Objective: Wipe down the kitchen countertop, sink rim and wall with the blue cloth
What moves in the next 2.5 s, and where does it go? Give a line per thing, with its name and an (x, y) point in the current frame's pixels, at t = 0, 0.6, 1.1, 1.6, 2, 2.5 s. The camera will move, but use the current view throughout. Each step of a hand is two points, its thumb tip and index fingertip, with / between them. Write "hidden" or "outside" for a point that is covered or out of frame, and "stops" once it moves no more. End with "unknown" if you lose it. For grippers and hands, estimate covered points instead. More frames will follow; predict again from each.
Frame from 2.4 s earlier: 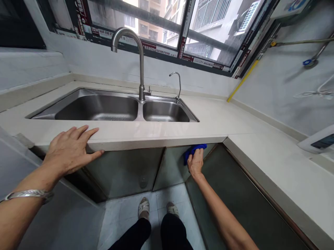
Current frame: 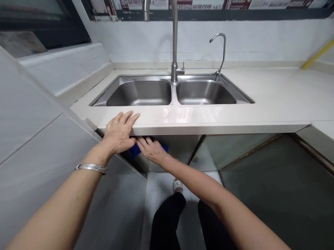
blue cloth: (144, 147) (170, 145) (179, 152) (188, 177) (195, 179) (207, 186)
left hand: (132, 137)/(137, 114) (134, 136)/(136, 113) (136, 135)/(137, 113) (176, 167)/(172, 160) (193, 194)/(185, 186) (187, 185)/(178, 180)
right hand: (142, 147)/(134, 139) (181, 147)/(170, 140) (185, 155)/(177, 152) (191, 163)/(190, 164) (206, 165)/(198, 157) (217, 170)/(210, 170)

